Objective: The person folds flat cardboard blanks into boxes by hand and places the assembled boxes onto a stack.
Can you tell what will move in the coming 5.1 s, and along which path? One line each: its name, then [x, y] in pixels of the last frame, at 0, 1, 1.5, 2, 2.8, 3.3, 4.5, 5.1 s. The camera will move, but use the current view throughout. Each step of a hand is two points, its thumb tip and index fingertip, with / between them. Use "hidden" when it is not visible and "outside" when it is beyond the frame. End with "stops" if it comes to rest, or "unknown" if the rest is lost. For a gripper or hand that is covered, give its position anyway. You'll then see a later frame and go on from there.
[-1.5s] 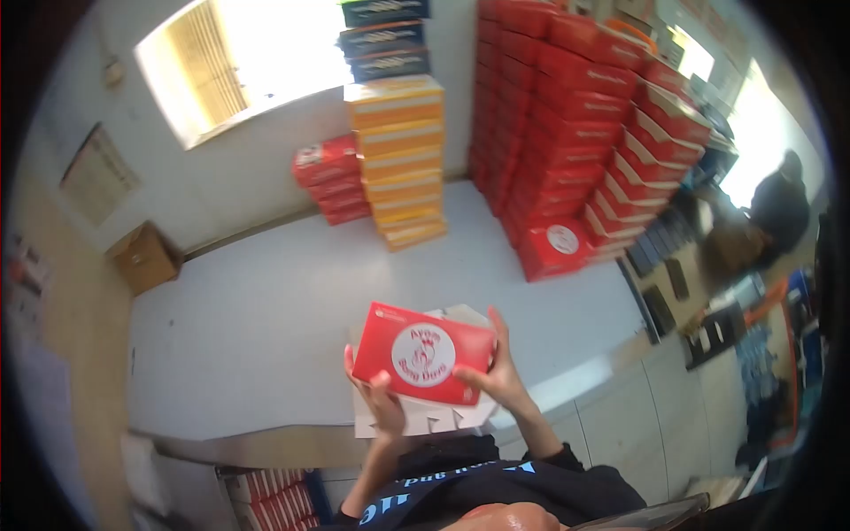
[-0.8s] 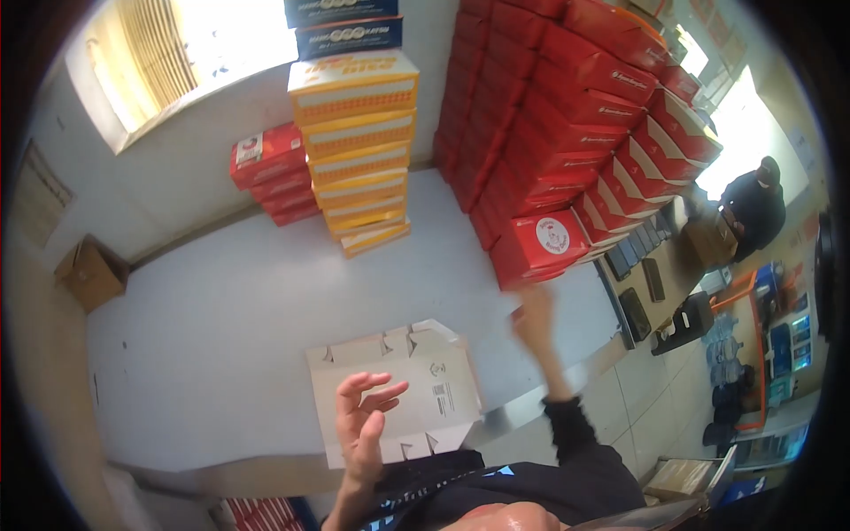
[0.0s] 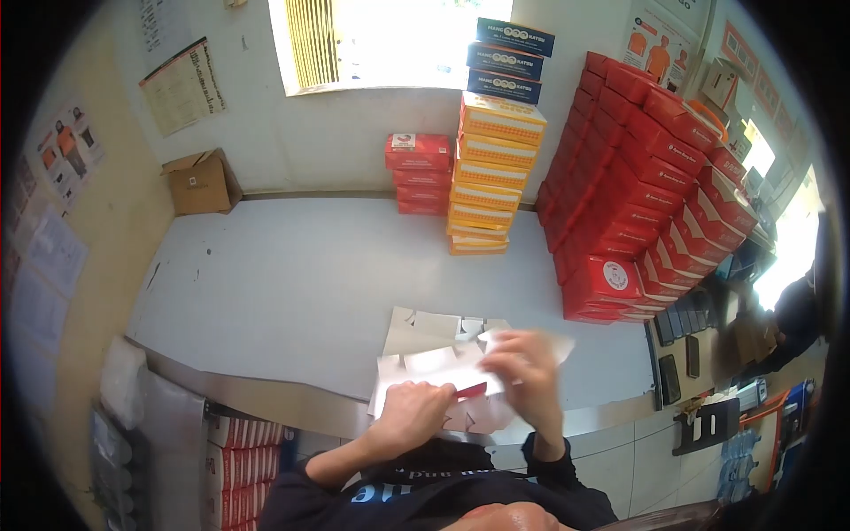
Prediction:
red cardboard food box: [449, 378] [423, 341] [399, 393] [446, 404] [390, 330] [379, 378] [435, 376] [386, 354]
left hand: [442, 405]/[437, 396] [401, 339]/[401, 314] [435, 398]/[430, 366] [418, 410]/[413, 403] [404, 345]/[381, 319] [424, 368]/[420, 357] [427, 437]/[425, 348] [332, 327]/[370, 314]
right hand: [492, 363]/[490, 363] [474, 397]/[472, 384] [435, 379]/[452, 354] [463, 348]/[452, 337] [422, 385]/[431, 367] [446, 373]/[446, 367] [502, 394]/[493, 393] [449, 404]/[436, 397]

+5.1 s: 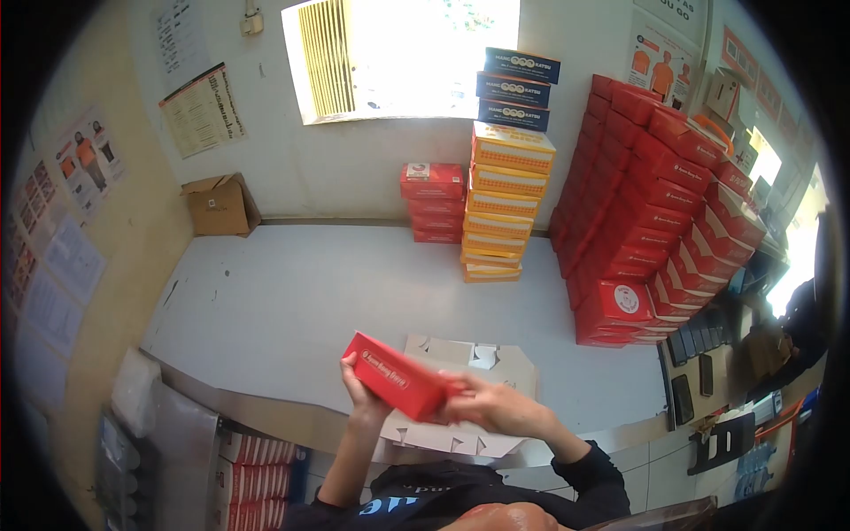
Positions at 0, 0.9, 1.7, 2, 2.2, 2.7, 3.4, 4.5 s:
red cardboard food box: [398, 378] [455, 433] [477, 375] [508, 354] [575, 324] [643, 262] [638, 291] [638, 291]
red cardboard food box: [467, 374] [467, 374] [467, 374] [467, 374] [467, 374] [467, 374] [465, 394] [469, 449]
left hand: [347, 351]/[384, 340] [454, 427]/[442, 373] [447, 400]/[397, 366] [426, 364]/[397, 332] [513, 386]/[488, 347] [369, 342]/[362, 320] [433, 376]/[433, 358] [434, 464]/[448, 455]
right hand: [458, 426]/[446, 419] [445, 415]/[456, 385] [469, 430]/[525, 364] [519, 400]/[588, 345] [527, 383]/[541, 338] [627, 315]/[626, 287] [444, 443]/[434, 420] [497, 446]/[495, 421]

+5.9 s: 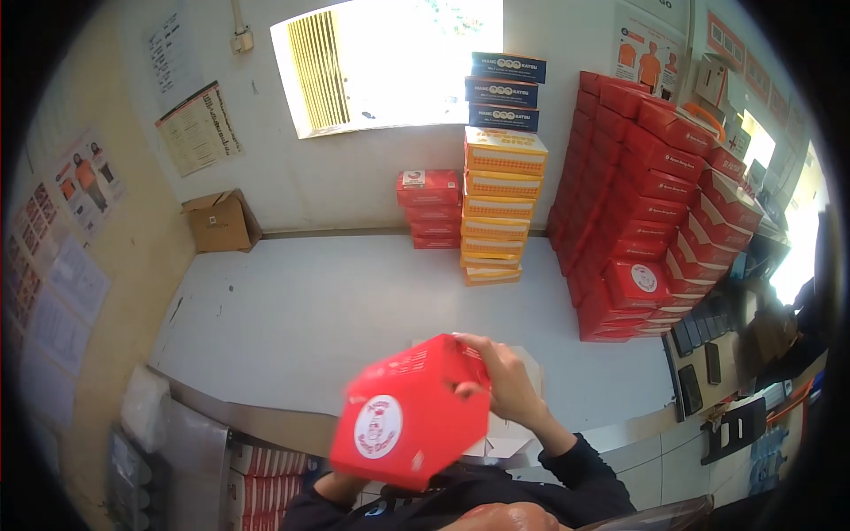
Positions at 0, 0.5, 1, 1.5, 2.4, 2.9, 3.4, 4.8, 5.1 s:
red cardboard food box: [414, 412] [450, 434] [457, 416] [449, 437] [390, 358] [392, 371] [473, 399] [459, 420] [424, 383]
left hand: [442, 444]/[452, 404] [455, 434]/[445, 427] [476, 417]/[481, 404] [473, 424]/[481, 409] [373, 367]/[364, 348] [423, 378]/[421, 364] [406, 499]/[448, 446] [468, 411]/[432, 330] [383, 361]/[420, 352]
right hand: [453, 382]/[460, 339] [472, 408]/[459, 410] [468, 413]/[465, 404] [474, 416]/[468, 408] [466, 361]/[465, 348] [451, 385]/[455, 382] [499, 408]/[500, 369] [466, 415]/[446, 408] [464, 414]/[456, 403]

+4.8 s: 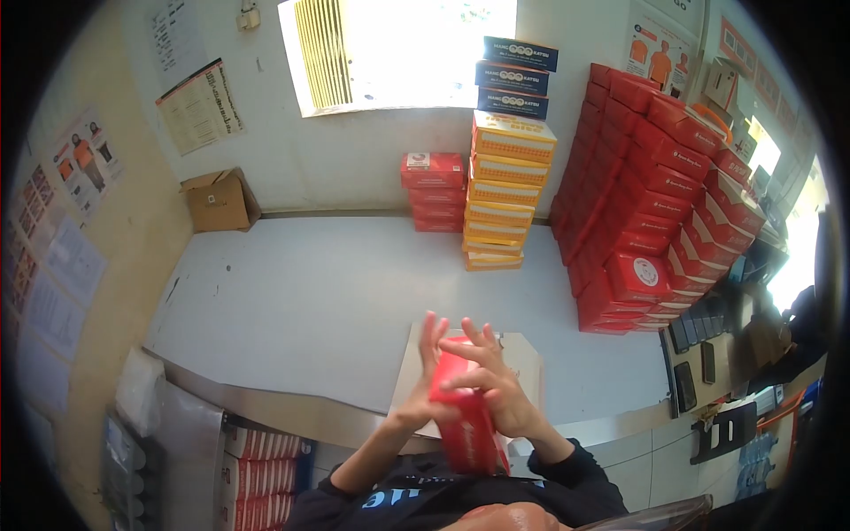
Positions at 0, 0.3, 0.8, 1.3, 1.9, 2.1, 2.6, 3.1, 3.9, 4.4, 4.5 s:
red cardboard food box: [465, 405] [426, 367] [419, 354] [469, 420] [464, 351] [470, 358] [658, 254] [649, 264] stops
red cardboard food box: [511, 369] [511, 369] [511, 369] [511, 369] [511, 369] [511, 369] [511, 369] [481, 365] [473, 381] [440, 409] [414, 391]
left hand: [474, 395]/[438, 312] [385, 343]/[422, 335] [390, 354]/[434, 342] [469, 412]/[460, 368] [454, 390]/[408, 358] [438, 372]/[392, 345] [503, 373]/[478, 322] [464, 339]/[451, 317] [466, 416]/[458, 418] [459, 425]/[476, 403] [442, 369]/[450, 346]
right hand: [475, 399]/[453, 392] [468, 399]/[461, 387] [454, 390]/[455, 352] [462, 403]/[466, 367] [470, 421]/[529, 346] [483, 401]/[539, 339] [651, 281]/[656, 256] [448, 432]/[439, 405] [490, 386]/[487, 353] [470, 412]/[443, 404] [487, 380]/[481, 355]

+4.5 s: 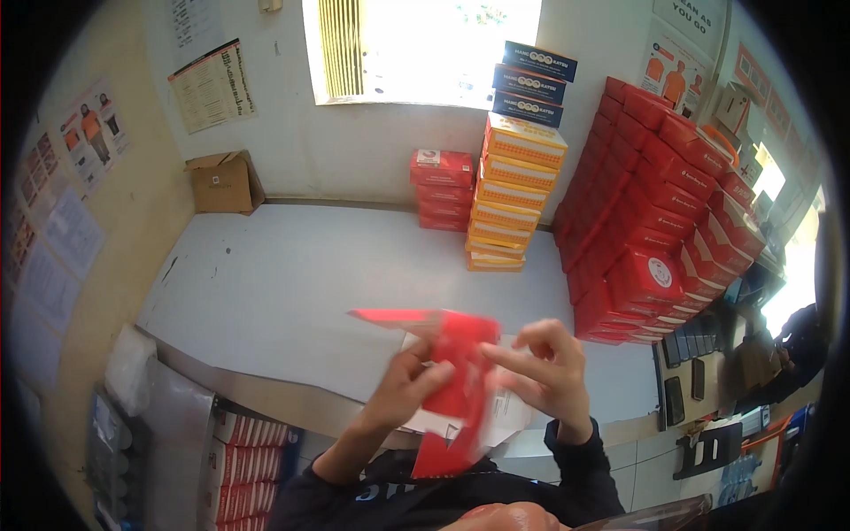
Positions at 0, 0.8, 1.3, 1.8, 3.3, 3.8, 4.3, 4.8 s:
red cardboard food box: [454, 378] [415, 387] [462, 416] [469, 365] [452, 405] [470, 374] [426, 361] [454, 349]
left hand: [449, 364]/[457, 342] [418, 379]/[449, 371] [450, 412]/[453, 401] [469, 390]/[475, 371] [433, 423]/[455, 339] [462, 428]/[445, 335] [379, 340]/[418, 333] [408, 338]/[453, 334]
right hand: [494, 378]/[491, 352] [456, 355]/[468, 316] [478, 375]/[463, 370] [481, 372]/[485, 367] [542, 344]/[501, 327] [485, 442]/[464, 423] [470, 400]/[455, 388] [496, 368]/[494, 347]

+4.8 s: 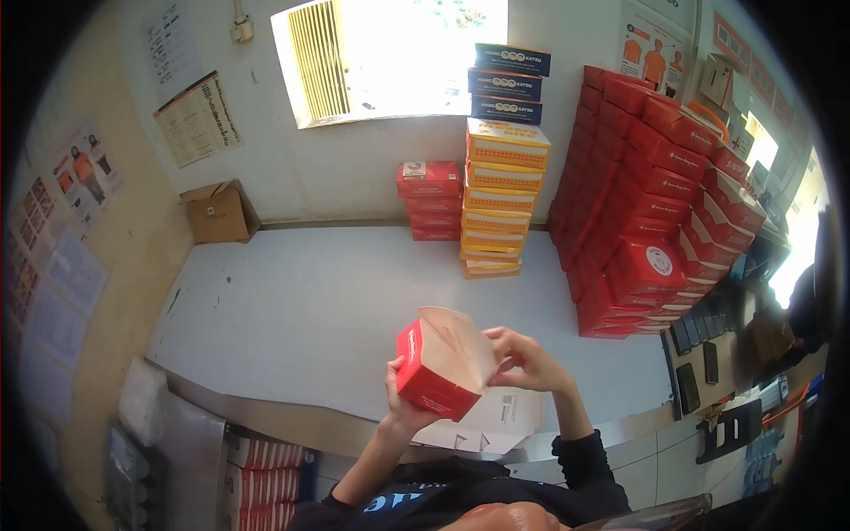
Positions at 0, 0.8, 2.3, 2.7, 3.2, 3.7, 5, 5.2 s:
red cardboard food box: [442, 365] [418, 359] [479, 363] [648, 252] [662, 246] stops
red cardboard food box: [489, 416] [489, 416] [489, 416] [489, 416] [489, 416] [466, 386] [382, 433] [351, 419]
left hand: [401, 355]/[447, 348] [383, 362]/[429, 345] [424, 353]/[386, 320] [527, 411]/[483, 315] [404, 337]/[384, 320] [490, 422]/[486, 371] [442, 392]/[439, 355] [419, 368]/[408, 340]
right hand: [489, 380]/[486, 359] [455, 410]/[449, 376] [502, 406]/[549, 345] [661, 290]/[672, 257] [510, 365]/[518, 340] [447, 427]/[447, 422] [475, 466]/[470, 424] [506, 366]/[507, 366]

